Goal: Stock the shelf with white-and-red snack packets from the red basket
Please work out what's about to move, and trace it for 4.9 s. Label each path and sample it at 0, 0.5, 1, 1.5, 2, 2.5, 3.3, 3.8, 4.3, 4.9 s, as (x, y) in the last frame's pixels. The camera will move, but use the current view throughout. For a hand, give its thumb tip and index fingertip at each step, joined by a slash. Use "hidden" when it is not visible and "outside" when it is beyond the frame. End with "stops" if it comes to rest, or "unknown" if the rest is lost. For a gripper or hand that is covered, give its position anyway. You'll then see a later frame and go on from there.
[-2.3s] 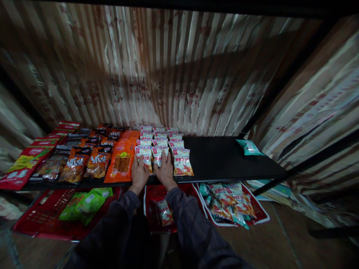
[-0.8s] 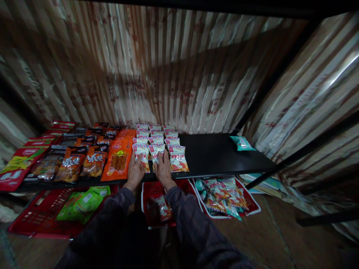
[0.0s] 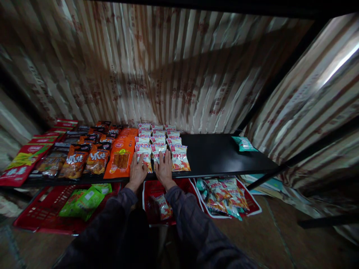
left hand: (144, 165)/(143, 154) (141, 165)/(141, 154) (178, 180)/(180, 166) (178, 177)/(180, 164) (178, 177)/(180, 163) (177, 183)/(180, 172) (168, 175)/(173, 163) (167, 174)/(170, 167) stops
right hand: (157, 163)/(160, 152) (163, 163)/(165, 152) (183, 165)/(188, 156) (182, 162)/(186, 153) (182, 161)/(185, 153) (181, 165)/(187, 155) (180, 168)/(183, 158) stops

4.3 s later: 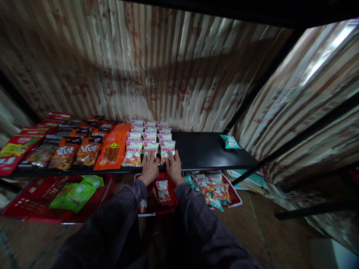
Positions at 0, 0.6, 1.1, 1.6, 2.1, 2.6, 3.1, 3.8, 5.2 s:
left hand: (156, 166)/(159, 160) (156, 166)/(159, 160) (156, 166)/(159, 160) (156, 166)/(159, 159) (156, 166)/(159, 160) (156, 166)/(159, 159) (146, 166)/(150, 154) (135, 167)/(136, 157) (132, 168)/(130, 158)
right hand: (167, 159)/(169, 151) (168, 159)/(169, 152) (168, 160)/(169, 152) (168, 160)/(169, 152) (168, 160)/(169, 152) (170, 160)/(169, 152) (162, 161)/(161, 151) (141, 170)/(137, 159) (131, 159)/(131, 153)

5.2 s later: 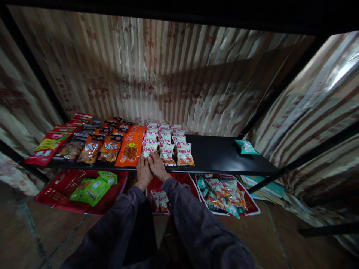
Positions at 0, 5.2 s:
white-and-red snack packet: (161, 201) (171, 196)
right hand: (149, 158)/(149, 152) (171, 193)/(171, 193)

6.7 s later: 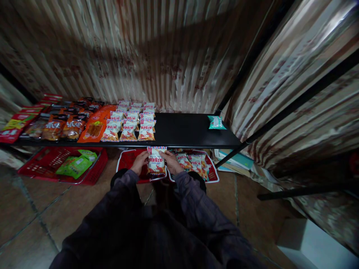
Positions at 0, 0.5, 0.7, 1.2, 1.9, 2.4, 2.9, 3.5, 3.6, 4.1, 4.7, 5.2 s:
white-and-red snack packet: (156, 161) (153, 154) (155, 152) (162, 146) (167, 147) (167, 146) (157, 140) (160, 138) (162, 138) (164, 138) (163, 149) (167, 147)
left hand: (151, 154)/(152, 153) (148, 143)/(146, 145) (148, 140)/(147, 142) (161, 149)/(160, 147) (162, 155)/(160, 151) (161, 155)/(157, 154) (156, 151)/(152, 148) (158, 150)/(157, 150) (156, 148)/(156, 149) (156, 148)/(155, 150) (161, 132)/(159, 132) (160, 129)/(158, 131)
right hand: (159, 153)/(159, 152) (160, 159)/(159, 155) (161, 160)/(161, 153) (166, 155)/(167, 149) (176, 138)/(178, 140) (176, 134)/(179, 137) (172, 137)/(172, 139) (167, 148)/(170, 146) (168, 148)/(171, 146) (172, 148)/(174, 145) (177, 155)/(177, 151) (182, 154)/(184, 155)

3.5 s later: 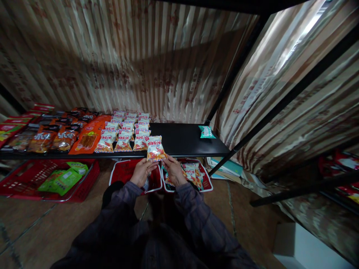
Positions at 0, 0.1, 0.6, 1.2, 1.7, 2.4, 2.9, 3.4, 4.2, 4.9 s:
white-and-red snack packet: (155, 148) (157, 148) (159, 148) (158, 158) (162, 156) (168, 153) (162, 157) (161, 157) (162, 160) (163, 164)
left hand: (153, 160)/(152, 159) (152, 158)/(152, 159) (151, 158)/(151, 159) (157, 142)/(154, 142) (155, 139)/(153, 141) (153, 142)/(153, 140) (154, 145)/(152, 144) (152, 146)/(150, 145) (154, 146)/(152, 147) (157, 150)/(154, 152)
right hand: (162, 158)/(165, 156) (163, 158)/(166, 156) (167, 157)/(168, 154) (172, 164)/(171, 160) (177, 163)/(179, 164) (173, 175)/(166, 173) (168, 180)/(162, 177) (177, 163)/(178, 161) (181, 164)/(180, 163) (182, 166)/(181, 162)

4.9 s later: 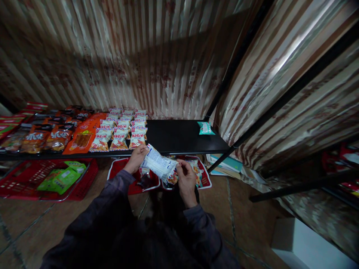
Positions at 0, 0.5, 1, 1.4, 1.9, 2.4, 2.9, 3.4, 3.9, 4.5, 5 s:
white-and-red snack packet: (159, 164) (152, 172) (159, 171) (164, 164) (165, 162) (183, 153) (171, 150) (161, 152) (164, 151) (162, 146) (163, 148)
left hand: (152, 149)/(149, 151) (151, 155)/(150, 155) (153, 146)/(150, 148) (158, 151)/(156, 151) (162, 146)/(159, 147) (182, 149)/(179, 149) (170, 149)/(168, 148) (159, 152)/(159, 147) (161, 155)/(162, 152) stops
right hand: (179, 165)/(177, 161) (167, 181)/(157, 170) (160, 183)/(162, 167) (174, 169)/(170, 165) unknown

